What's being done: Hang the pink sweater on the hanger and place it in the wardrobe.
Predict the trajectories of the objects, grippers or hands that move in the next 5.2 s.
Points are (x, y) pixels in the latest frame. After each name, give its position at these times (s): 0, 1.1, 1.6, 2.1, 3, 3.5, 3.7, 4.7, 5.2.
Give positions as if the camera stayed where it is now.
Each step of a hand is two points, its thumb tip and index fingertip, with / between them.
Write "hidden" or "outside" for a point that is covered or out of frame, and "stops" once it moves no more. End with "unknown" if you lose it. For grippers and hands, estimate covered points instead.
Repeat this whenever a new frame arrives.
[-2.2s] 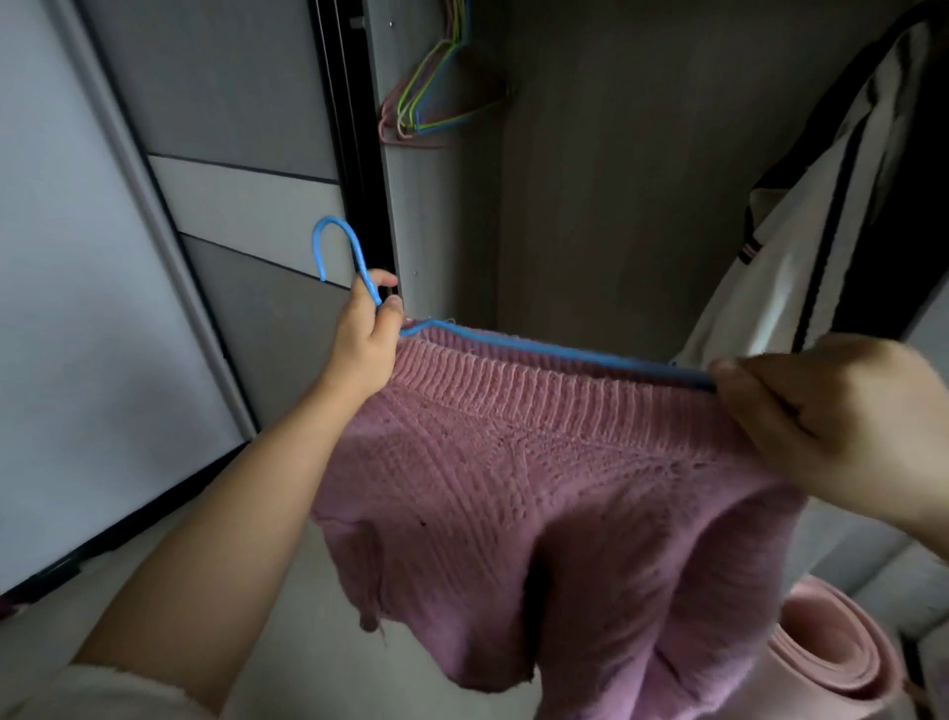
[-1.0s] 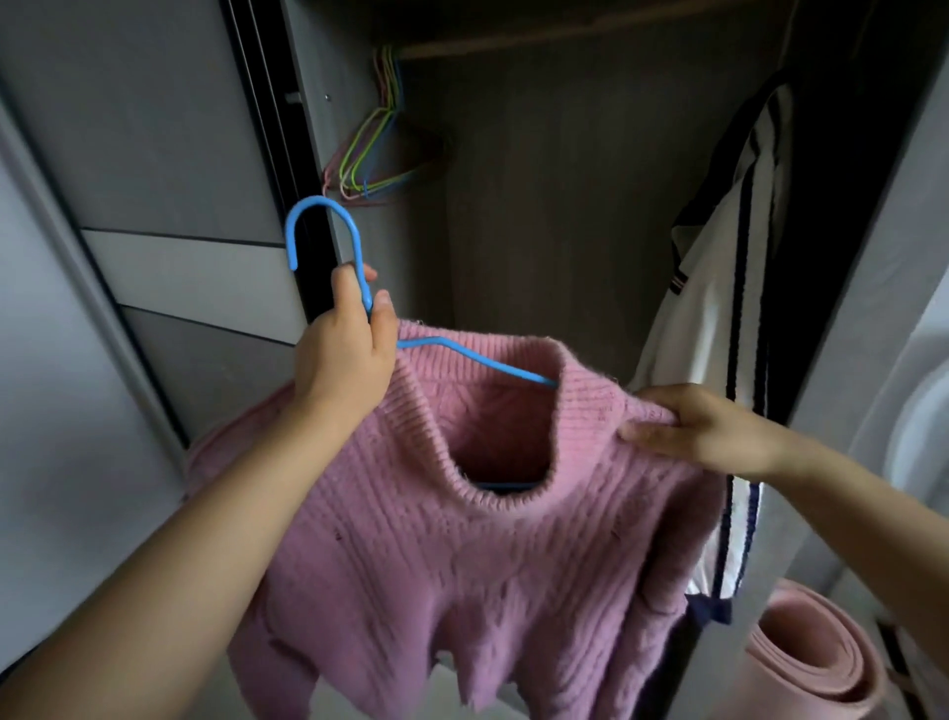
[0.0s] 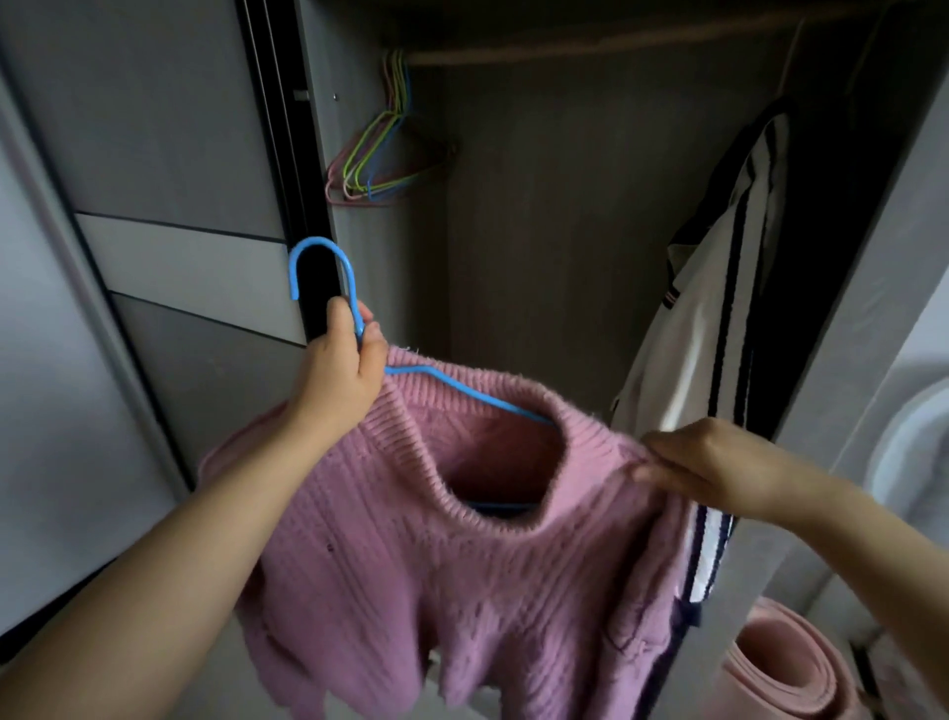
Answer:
pink knit sweater: (467, 579) (481, 592) (539, 574) (589, 434) (620, 208) (658, 207) (651, 216) (569, 278) (569, 278)
blue wire hanger: (383, 368) (474, 352) (530, 368) (617, 255) (660, 56) (687, 88) (680, 97) (624, 106) hidden
left hand: (375, 317)/(367, 315) (401, 376)/(354, 362) (444, 386)/(414, 357) (541, 270)/(513, 264) (550, 93)/(545, 66) (599, 76)/(600, 25) (597, 79)/(600, 23) (520, 213)/(522, 201) (659, 405)/(679, 400)
right hand: (622, 460)/(668, 474) (593, 411)/(633, 415) (612, 456)/(651, 454) (672, 335)/(682, 338) (692, 80)/(714, 95) (718, 89)/(733, 124) (699, 126)/(719, 140) (602, 225)/(623, 213) (750, 528)/(782, 528)

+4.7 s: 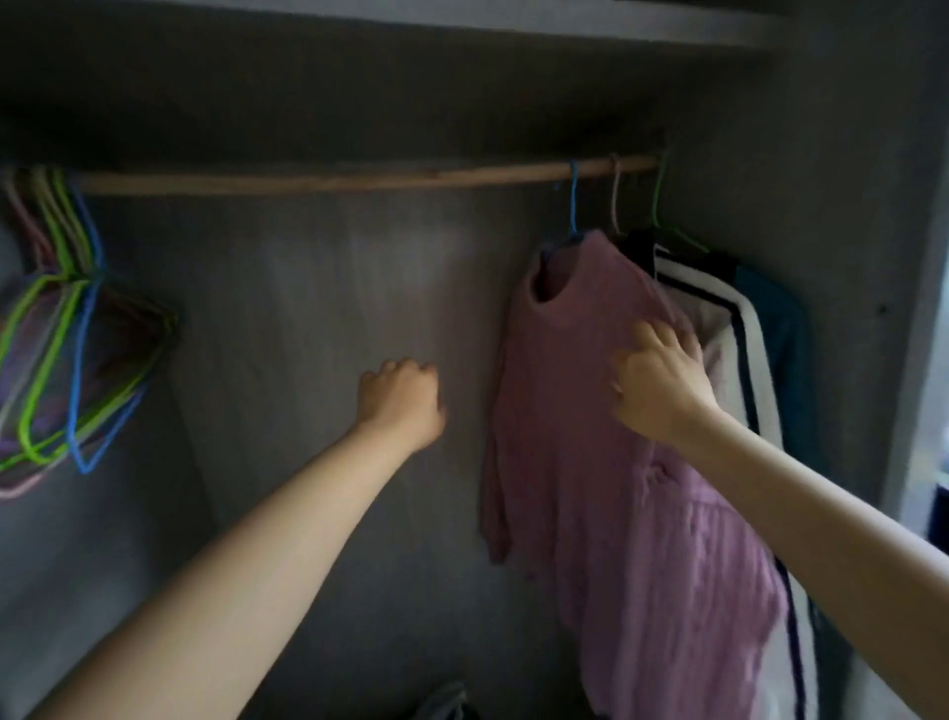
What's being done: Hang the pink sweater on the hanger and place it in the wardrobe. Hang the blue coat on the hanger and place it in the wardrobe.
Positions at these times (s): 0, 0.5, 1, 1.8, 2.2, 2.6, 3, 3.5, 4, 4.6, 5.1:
left hand: (441, 391)/(422, 372) (868, 596)/(840, 567) outside outside outside outside outside outside outside outside outside
right hand: (604, 381)/(604, 358) outside outside outside outside outside outside outside outside outside outside

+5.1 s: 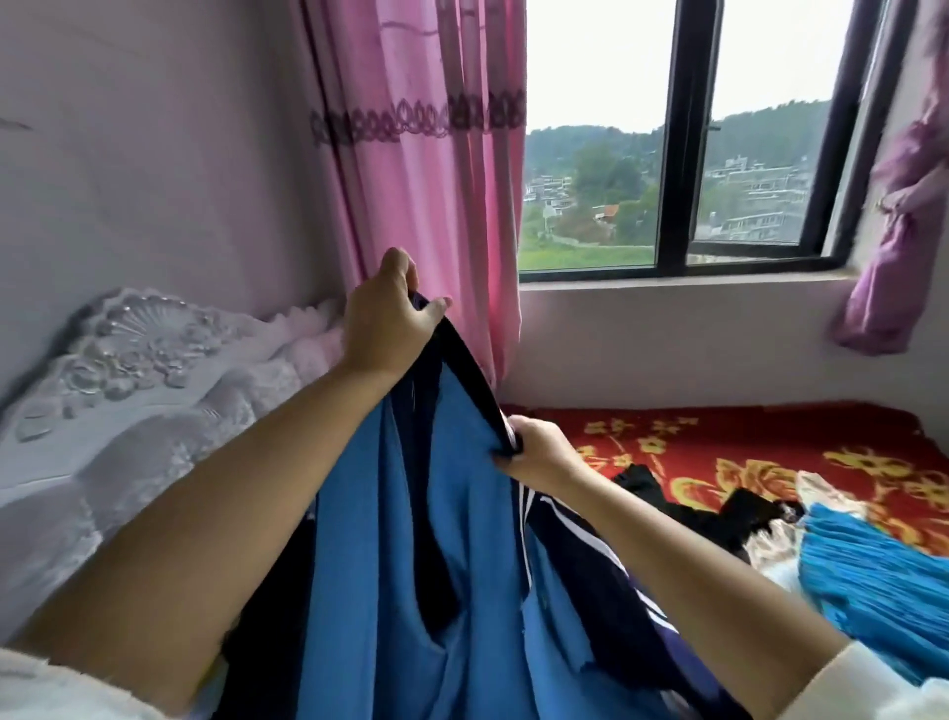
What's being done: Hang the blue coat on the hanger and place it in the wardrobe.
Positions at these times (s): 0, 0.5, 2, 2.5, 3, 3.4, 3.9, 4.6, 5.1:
blue jacket with white stripes: (460, 564) (439, 639) hidden hidden hidden hidden hidden hidden hidden
left hand: (448, 289)/(407, 280) (293, 479)/(259, 447) unknown
right hand: (491, 457)/(497, 445) (535, 516)/(523, 522) unknown

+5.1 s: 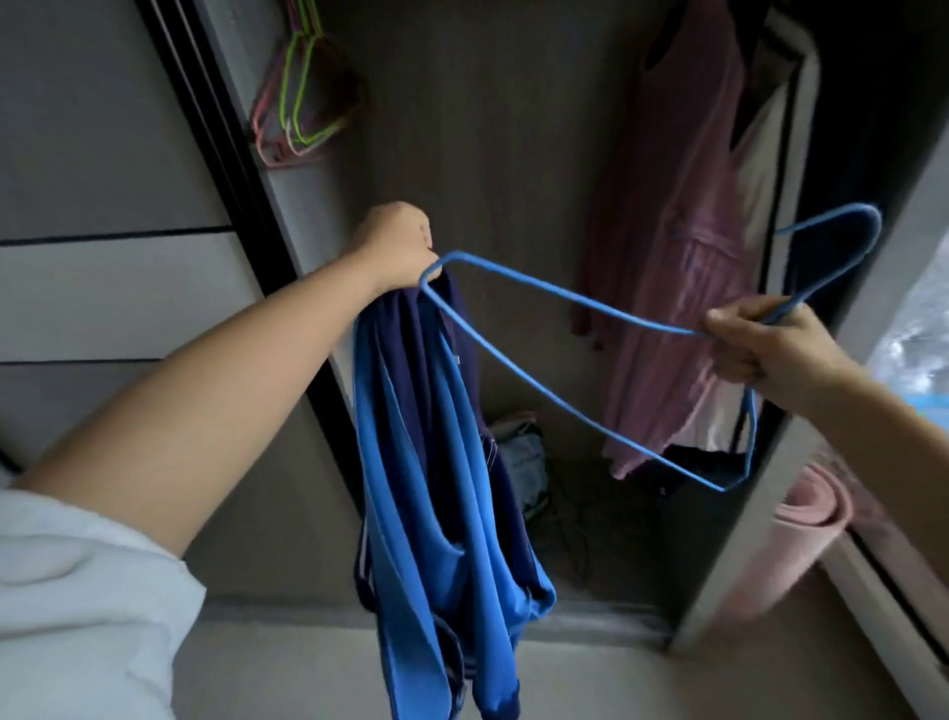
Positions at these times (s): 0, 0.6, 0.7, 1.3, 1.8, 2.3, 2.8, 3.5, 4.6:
blue wire hanger: (697, 356) outside outside outside outside outside (885, 347) (929, 320) outside
blue jacket with white stripes: (442, 490) (858, 603) (893, 614) outside outside (836, 582) (842, 598) (908, 556) outside
left hand: (425, 263)/(428, 258) (778, 341)/(787, 344) (789, 350)/(796, 354) outside outside outside/(939, 321) (792, 349)/(738, 365) (824, 324)/(756, 325) outside/(927, 277)
right hand: (726, 311)/(708, 342) outside outside outside outside (796, 552)/(778, 537) outside outside outside

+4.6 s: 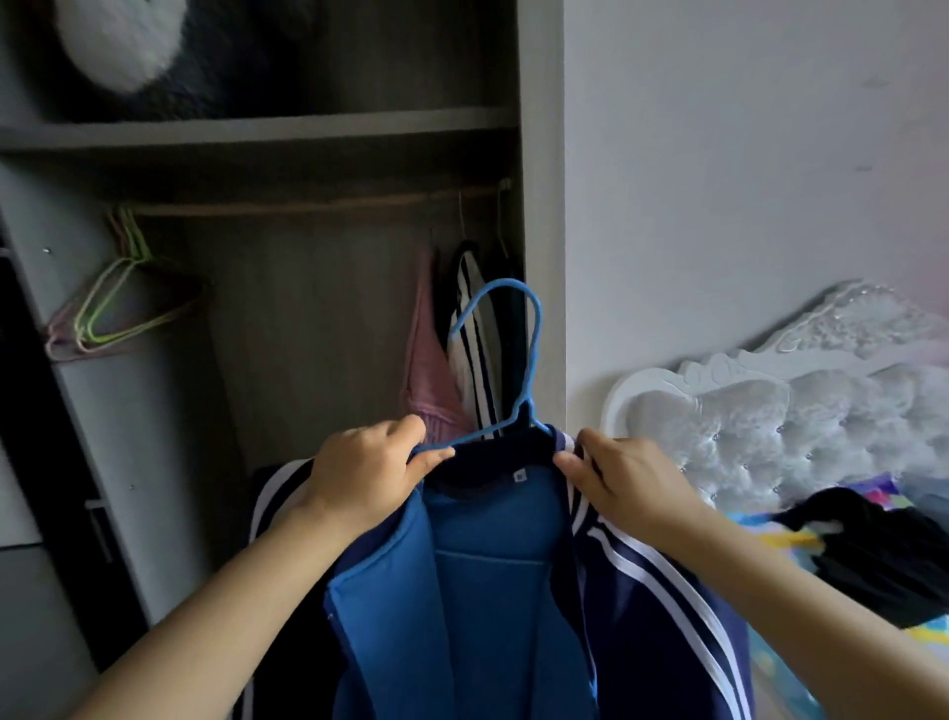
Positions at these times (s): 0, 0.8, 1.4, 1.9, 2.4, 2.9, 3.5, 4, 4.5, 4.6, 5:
blue wire hanger: (523, 423) (575, 460) (613, 399) (562, 443) (492, 406) (416, 440) (272, 391) (272, 308) (345, 220) (355, 214) (366, 226)
blue jacket with white stripes: (504, 594) (603, 641) (598, 595) (548, 648) (525, 656) (432, 650) (304, 541) (318, 434) (354, 340) (366, 331) (385, 318)
left hand: (453, 424)/(399, 457) (385, 480)/(406, 485) (538, 460)/(496, 419) (491, 415)/(461, 460) (449, 456)/(401, 470) (366, 468)/(300, 486) (264, 380)/(257, 399) (271, 304)/(267, 317) (329, 231)/(321, 226) (324, 235)/(319, 228) (313, 227)/(307, 195)
right hand: (555, 459)/(602, 472) (605, 458)/(638, 450) (636, 426)/(683, 444) (597, 476)/(654, 500) (639, 467)/(701, 494) (529, 508)/(562, 522) (363, 440)/(391, 458) (357, 357)/(375, 373) (399, 245)/(403, 265) (403, 236)/(407, 252) (392, 248)/(408, 253)

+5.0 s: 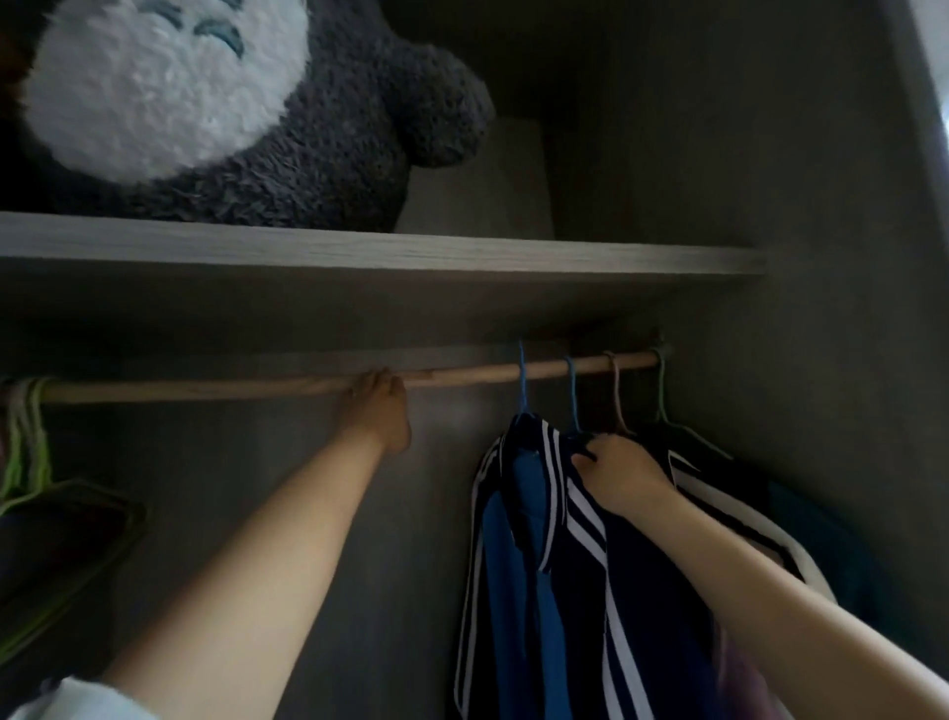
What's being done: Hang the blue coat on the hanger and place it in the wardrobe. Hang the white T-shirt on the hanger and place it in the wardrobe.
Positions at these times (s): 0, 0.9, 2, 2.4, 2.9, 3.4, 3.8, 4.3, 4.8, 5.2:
blue wire hanger: (523, 411) (512, 445) hidden hidden hidden hidden hidden hidden hidden hidden
blue jacket with white stripes: (571, 586) outside hidden hidden hidden hidden hidden hidden hidden hidden
left hand: (403, 414)/(393, 364) (404, 559)/(401, 520) unknown
right hand: (574, 447)/(582, 453) (600, 599)/(594, 538) unknown

